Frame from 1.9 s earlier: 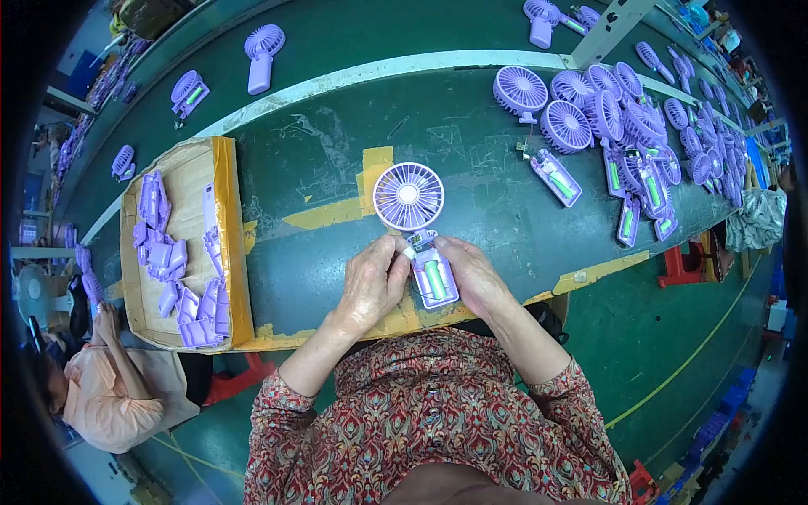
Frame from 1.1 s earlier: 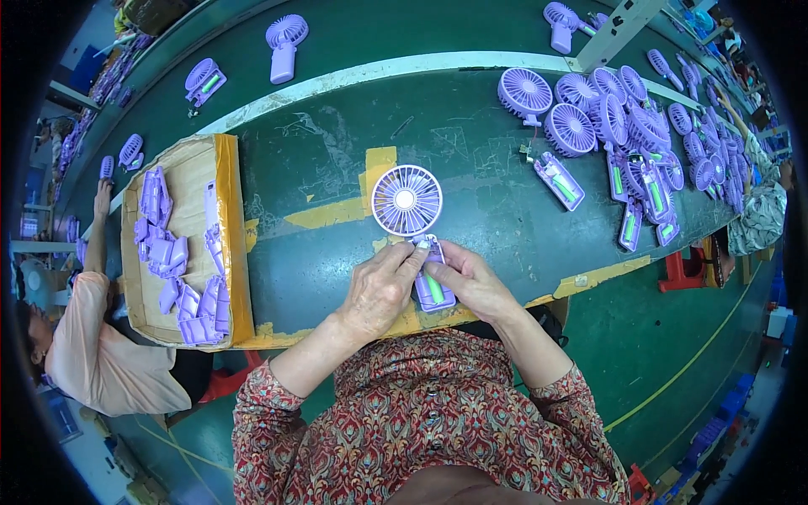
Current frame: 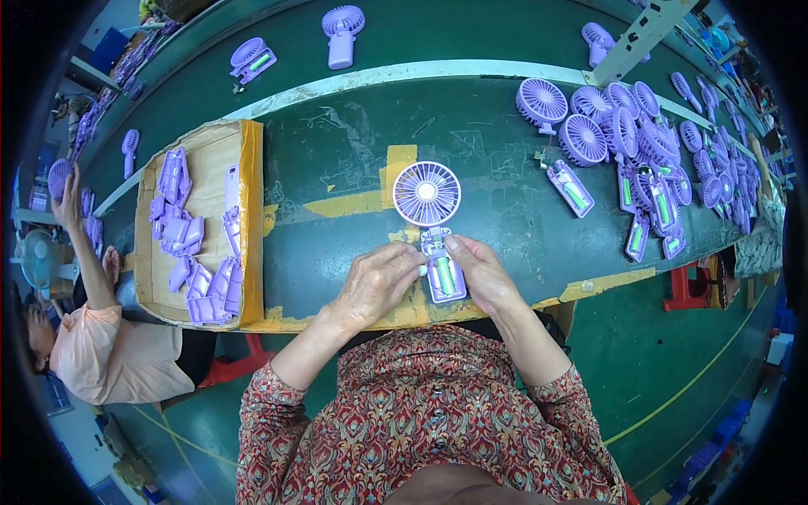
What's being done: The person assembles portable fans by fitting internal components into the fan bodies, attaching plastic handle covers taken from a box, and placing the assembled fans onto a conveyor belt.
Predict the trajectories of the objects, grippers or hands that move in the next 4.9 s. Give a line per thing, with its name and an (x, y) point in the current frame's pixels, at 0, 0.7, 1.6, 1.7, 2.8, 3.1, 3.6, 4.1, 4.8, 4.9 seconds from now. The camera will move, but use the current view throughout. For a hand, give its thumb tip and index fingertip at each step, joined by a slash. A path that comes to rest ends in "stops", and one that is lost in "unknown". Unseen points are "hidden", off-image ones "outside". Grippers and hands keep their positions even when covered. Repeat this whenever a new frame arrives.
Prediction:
purple handheld fan: (434, 230) (414, 241) (420, 235) (422, 232) (442, 222) (439, 222) (432, 228) (451, 238) (405, 153) (363, 93)
purple plastic handle cover: (232, 230) hidden (359, 234) (359, 244) (426, 264) (424, 264) (425, 268) (433, 276) (379, 185) (339, 117)
left hand: (415, 270)/(423, 255) (249, 216)/(250, 200) (366, 245)/(346, 222) (370, 261)/(348, 225) (423, 289)/(396, 251) (423, 292)/(395, 253) (430, 302)/(400, 261) (439, 293)/(421, 273) (377, 197)/(385, 192) (341, 130)/(337, 128)
right hand: (447, 238)/(429, 243) (448, 238)/(430, 241) (444, 239)/(424, 238) (444, 238)/(423, 237) (436, 269)/(418, 232) (434, 274)/(417, 233) (423, 260)/(417, 238) (441, 265)/(432, 239) (464, 192)/(471, 167) (472, 165)/(490, 135)

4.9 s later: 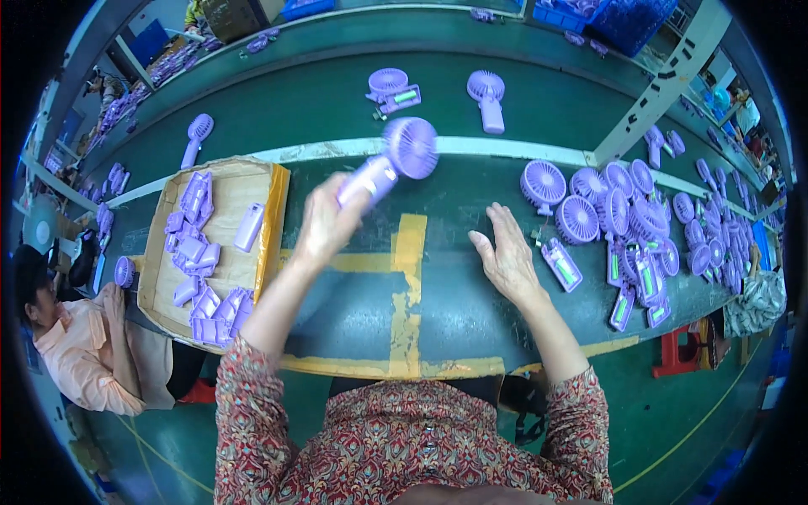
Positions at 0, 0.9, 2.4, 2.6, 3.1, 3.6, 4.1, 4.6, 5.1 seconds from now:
purple handheld fan: (391, 167) (470, 119) stops
purple handheld fan: (394, 91) (408, 96) (406, 327) (395, 308) (437, 339) (437, 328) (435, 310) stops
purple plastic handle cover: (369, 184) (461, 133) stops
left hand: (364, 193)/(360, 189) (411, 113)/(406, 111) (388, 325)/(374, 281) (377, 286)/(360, 251) (421, 292)/(409, 255) (419, 291)/(400, 253) (425, 330)/(426, 313) (418, 327)/(414, 321) (418, 326)/(415, 321)
right hand: (475, 237)/(494, 210) (471, 234)/(485, 206) (464, 323)/(475, 303) (475, 308)/(471, 306) (438, 344)/(432, 342) (434, 330)/(427, 335) (435, 313)/(429, 317) (454, 297)/(428, 308) (447, 308)/(429, 313)

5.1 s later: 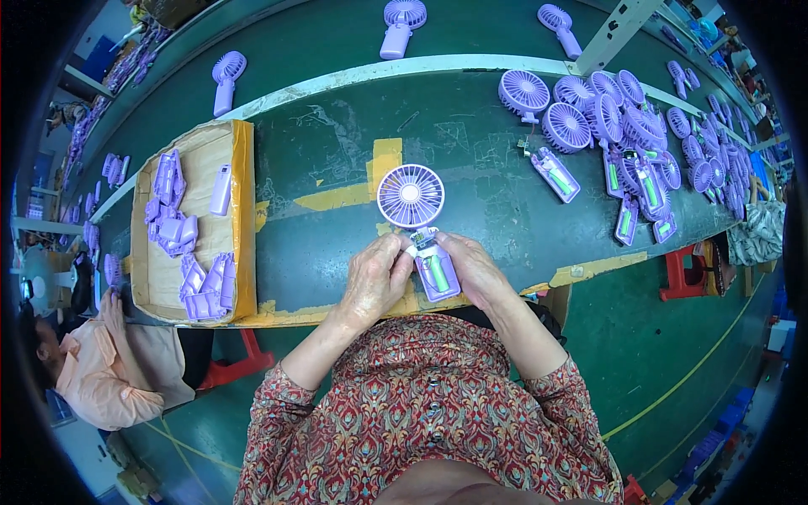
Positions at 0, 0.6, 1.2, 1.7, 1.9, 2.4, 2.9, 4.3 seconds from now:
purple handheld fan: (422, 230) (421, 230) (418, 223) (412, 238) (415, 229) (420, 218) (424, 214) (414, 223)
purple plastic handle cover: (221, 189) (221, 189) (221, 189) (221, 189) (221, 189) (213, 181) (405, 255) (412, 263)
left hand: (409, 255)/(405, 250) (412, 261)/(418, 242) (417, 271)/(424, 246) (407, 257)/(410, 217) (259, 182)/(255, 165) (224, 196)/(209, 195) (414, 284)/(387, 242) (421, 297)/(394, 252)
right hand: (438, 232)/(420, 241) (436, 238)/(418, 244) (431, 259)/(421, 239) (444, 248)/(429, 242) (446, 243)/(427, 239) (436, 238)/(418, 234) (430, 241)/(414, 231) (412, 256)/(408, 237)

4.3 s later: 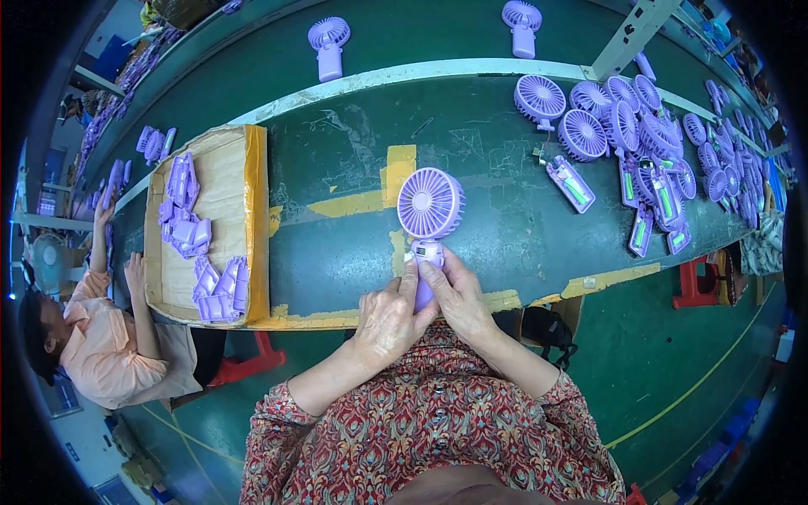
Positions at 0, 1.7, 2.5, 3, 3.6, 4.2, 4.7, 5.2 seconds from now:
purple handheld fan: (427, 237) (367, 108) (317, 29) stops
purple handheld fan: (543, 119) (543, 119) (511, 150) (442, 177) (452, 180) (454, 203) (425, 242) (435, 259)
purple plastic handle cover: (424, 274) (354, 148) (316, 49) stops
left hand: (433, 306)/(407, 260) (351, 163)/(363, 170) (397, 90)/(399, 92) (397, 182)/(399, 215) (443, 166)/(418, 128) (436, 208)/(412, 171) (386, 219)/(382, 175) (417, 228)/(403, 188)
right hand: (425, 265)/(422, 245) (476, 227)/(470, 212) (467, 182)/(474, 158) (465, 249)/(466, 217) (495, 257)/(506, 225) (512, 240)/(516, 238) (464, 249)/(455, 256) (441, 285)/(436, 274)

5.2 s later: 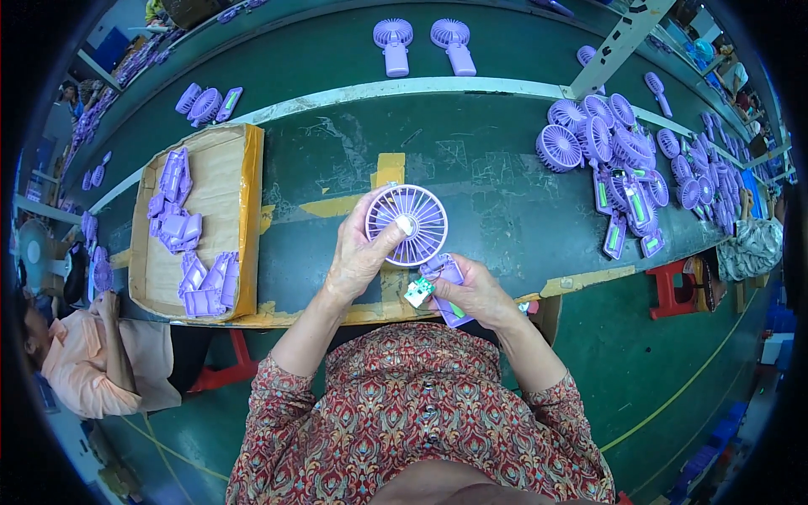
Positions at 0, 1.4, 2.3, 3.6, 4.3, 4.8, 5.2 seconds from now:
purple handheld fan: (423, 252) (420, 255) (422, 257) (425, 231) stops
left hand: (407, 224)/(393, 189) (402, 233)/(397, 203) (405, 229)/(397, 199) (417, 257)/(420, 242) (411, 247)/(413, 239) (403, 243)/(402, 239) (408, 250)/(404, 245)
right hand: (427, 280)/(422, 271) (437, 274)/(437, 263) (427, 274)/(419, 274) (428, 240)/(417, 243) (427, 237)/(413, 243) (434, 233)/(419, 237) (440, 231)/(419, 242)

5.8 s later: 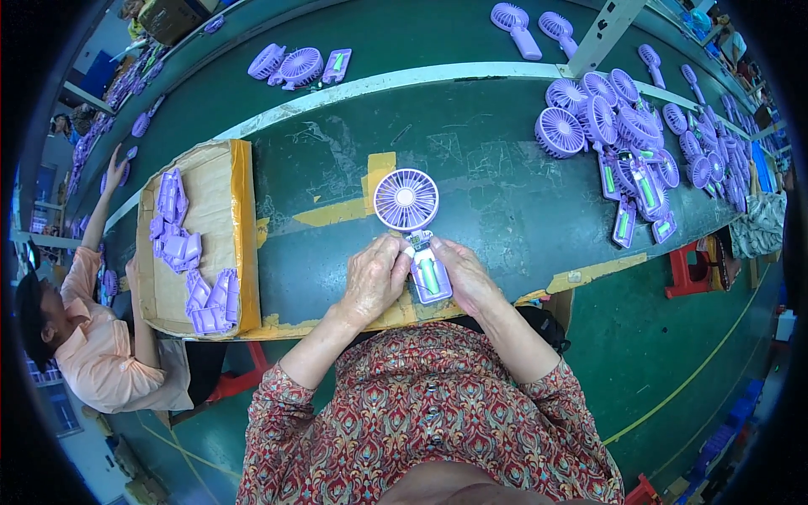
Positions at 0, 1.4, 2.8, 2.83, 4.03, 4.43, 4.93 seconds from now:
purple handheld fan: (417, 232) (416, 233) (432, 230) stops
purple plastic handle cover: hidden hidden hidden hidden (191, 209) (192, 207) (348, 236)
left hand: (406, 254)/(402, 250) (412, 265)/(422, 246) (370, 270)/(373, 251) (351, 263)/(353, 245) (209, 259)/(205, 244) (217, 220)/(218, 213) (354, 246)/(344, 234)

